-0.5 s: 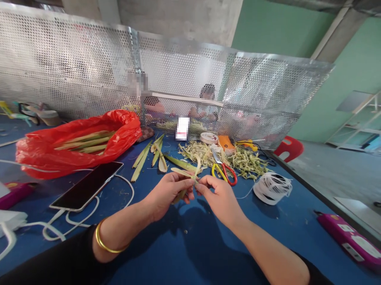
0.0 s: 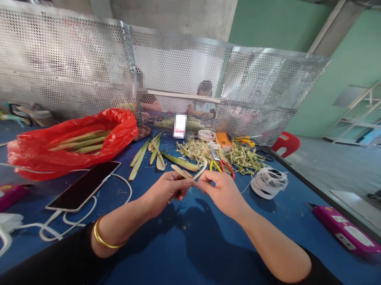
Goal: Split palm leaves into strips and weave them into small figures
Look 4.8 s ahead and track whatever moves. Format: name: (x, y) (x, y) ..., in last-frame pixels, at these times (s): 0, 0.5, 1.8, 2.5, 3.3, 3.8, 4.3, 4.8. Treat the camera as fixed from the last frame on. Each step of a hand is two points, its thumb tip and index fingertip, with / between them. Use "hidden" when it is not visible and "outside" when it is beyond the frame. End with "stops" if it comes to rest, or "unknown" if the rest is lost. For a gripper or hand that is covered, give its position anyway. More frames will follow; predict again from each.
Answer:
woven palm leaf figure: (193, 180) (196, 186) (193, 177) (192, 178) (197, 196) (198, 201) (199, 197) (190, 178)
left hand: (197, 179)/(193, 185) (202, 188)/(199, 186) (196, 180)/(194, 184) (195, 182)/(196, 182) (201, 198)/(203, 200) (205, 204)/(203, 213) (206, 197)/(203, 213) (190, 168)/(197, 180)
right hand: (198, 182)/(203, 192) (199, 176)/(199, 183) (198, 175)/(198, 193) (203, 171)/(203, 182) (202, 176)/(200, 176) (195, 185)/(198, 190) (199, 180)/(201, 187) (205, 171)/(205, 177)

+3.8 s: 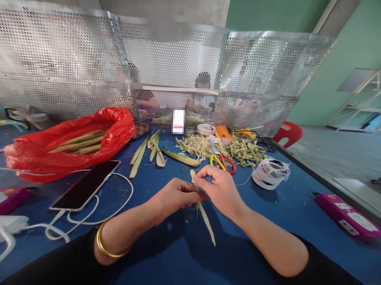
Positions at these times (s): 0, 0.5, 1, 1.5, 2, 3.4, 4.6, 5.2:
woven palm leaf figure: (198, 195) (199, 192) (188, 173) (188, 172) (199, 181) (190, 177) (193, 175) (187, 176)
left hand: (204, 197)/(204, 206) (206, 191)/(203, 206) (187, 162)/(195, 175) (190, 166)/(194, 175) (200, 179)/(200, 174) (190, 176)/(194, 180) (196, 176)/(195, 173) (191, 173)/(191, 171)
right hand: (195, 180)/(197, 185) (198, 175)/(200, 181) (204, 165)/(204, 171) (202, 169)/(200, 177) (202, 167)/(206, 177) (197, 182)/(191, 186) (194, 175)/(199, 181) (193, 186)/(181, 186)

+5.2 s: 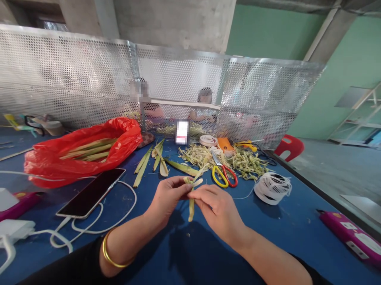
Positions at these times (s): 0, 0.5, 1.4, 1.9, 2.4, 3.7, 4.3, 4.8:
woven palm leaf figure: (192, 187) (198, 189) (192, 184) (193, 184) (191, 182) (196, 186) (198, 198) (207, 208)
left hand: (196, 184)/(195, 182) (204, 193)/(206, 194) (198, 185)/(198, 188) (198, 185)/(197, 189) (194, 181)/(195, 183) (198, 191)/(201, 188) (195, 200)/(199, 210) (207, 215)/(208, 224)
right hand: (197, 197)/(186, 196) (204, 187)/(204, 190) (205, 185)/(196, 184) (202, 191)/(197, 194) (203, 182)/(200, 181) (201, 184)/(205, 197) (198, 189)/(200, 197) (205, 181)/(207, 189)

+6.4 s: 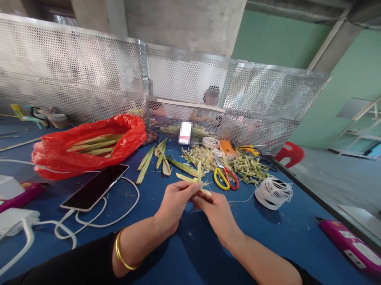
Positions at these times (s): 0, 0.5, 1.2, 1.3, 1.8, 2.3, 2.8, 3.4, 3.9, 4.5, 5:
woven palm leaf figure: (198, 185) (197, 185) (196, 183) (196, 184) (199, 185) (197, 184) (201, 193) (202, 204) (206, 207) (205, 201) (195, 178)
left hand: (202, 182)/(202, 193) (203, 181)/(201, 191) (203, 185)/(201, 185) (202, 184)/(199, 182) (205, 185)/(204, 191) (203, 183)/(201, 189) (207, 186)/(208, 198) (212, 207)/(205, 218) (216, 207)/(210, 219) (212, 200)/(212, 208) (200, 181)/(201, 177)
right hand: (192, 196)/(191, 204) (193, 198)/(195, 211) (194, 202)/(196, 215) (194, 202)/(197, 216) (204, 188)/(207, 199) (206, 189)/(214, 202) (206, 182)/(207, 192) (202, 190)/(201, 185) (207, 185)/(207, 190) (206, 186)/(213, 196) (203, 190)/(201, 193)

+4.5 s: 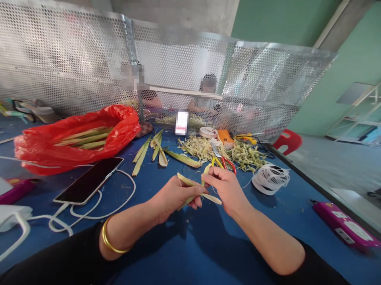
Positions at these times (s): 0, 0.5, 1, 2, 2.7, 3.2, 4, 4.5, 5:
woven palm leaf figure: (201, 190) (190, 168) (194, 174) (195, 177) (194, 174) (196, 168) (192, 177) (196, 179) (191, 171)
left hand: (208, 189)/(208, 196) (195, 170)/(196, 166) (200, 175)/(201, 171) (200, 178)/(199, 181) (195, 169)/(200, 174) (196, 173)/(200, 164) (198, 174)/(195, 171) (200, 176)/(201, 177) (196, 172)/(196, 173)
right hand: (201, 175)/(208, 184) (198, 179)/(197, 182) (191, 190)/(193, 200) (201, 175)/(202, 185) (214, 161)/(206, 166) (198, 176)/(199, 185) (196, 185)/(199, 194) (204, 170)/(205, 175) (208, 167)/(202, 162)

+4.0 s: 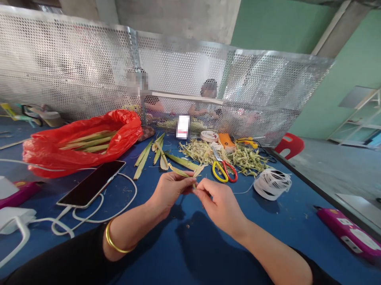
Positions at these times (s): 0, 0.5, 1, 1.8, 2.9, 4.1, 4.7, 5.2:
woven palm leaf figure: (193, 181) (197, 183) (193, 175) (193, 176) (193, 183) (193, 181) (197, 184) (200, 194)
left hand: (199, 178)/(196, 175) (202, 180)/(202, 181) (197, 176)/(197, 177) (194, 178)/(194, 177) (196, 179)/(199, 179) (198, 175)/(200, 179) (201, 184)/(202, 186) (194, 202)/(201, 205)
right hand: (198, 189)/(200, 199) (205, 174)/(206, 179) (209, 171)/(203, 166) (203, 179)/(197, 180) (200, 184)/(194, 188) (204, 177)/(199, 176) (209, 176)/(208, 183) (224, 162)/(214, 171)

